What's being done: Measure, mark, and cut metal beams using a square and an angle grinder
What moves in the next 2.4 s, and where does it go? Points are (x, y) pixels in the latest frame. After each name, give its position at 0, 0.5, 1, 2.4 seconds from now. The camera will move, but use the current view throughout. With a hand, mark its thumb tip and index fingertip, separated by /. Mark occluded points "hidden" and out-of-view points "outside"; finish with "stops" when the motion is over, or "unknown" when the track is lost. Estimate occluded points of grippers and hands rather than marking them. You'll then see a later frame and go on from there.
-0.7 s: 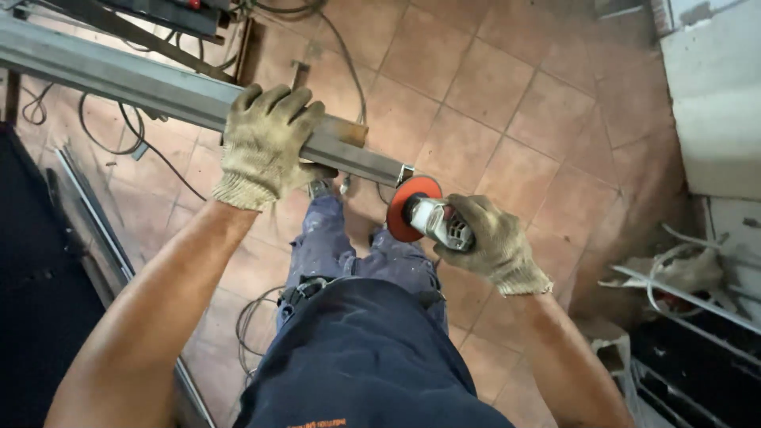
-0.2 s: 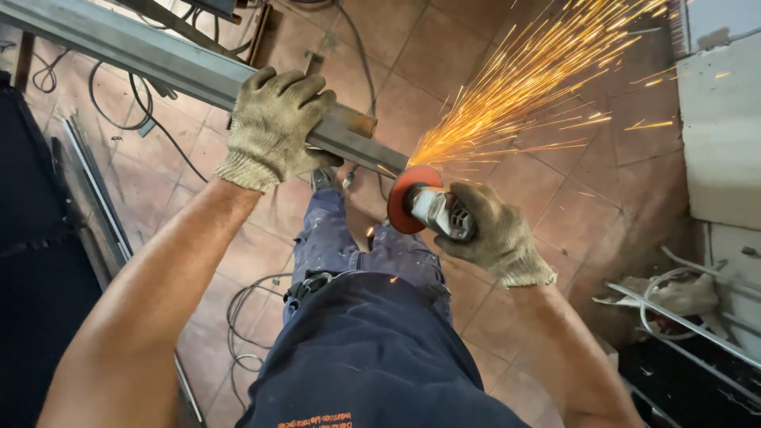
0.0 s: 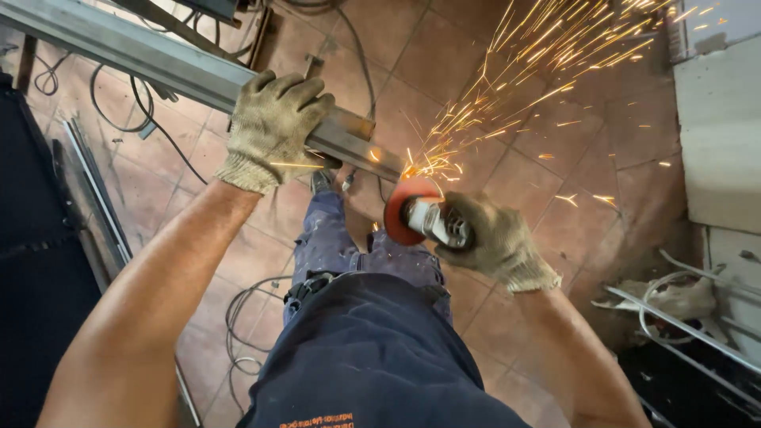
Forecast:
angle grinder with red disc: (428, 218) (429, 203) (440, 194) (433, 211)
right hand: (440, 247)/(449, 194) (440, 242)/(453, 183) (450, 234)/(464, 177) (435, 246)/(461, 189)

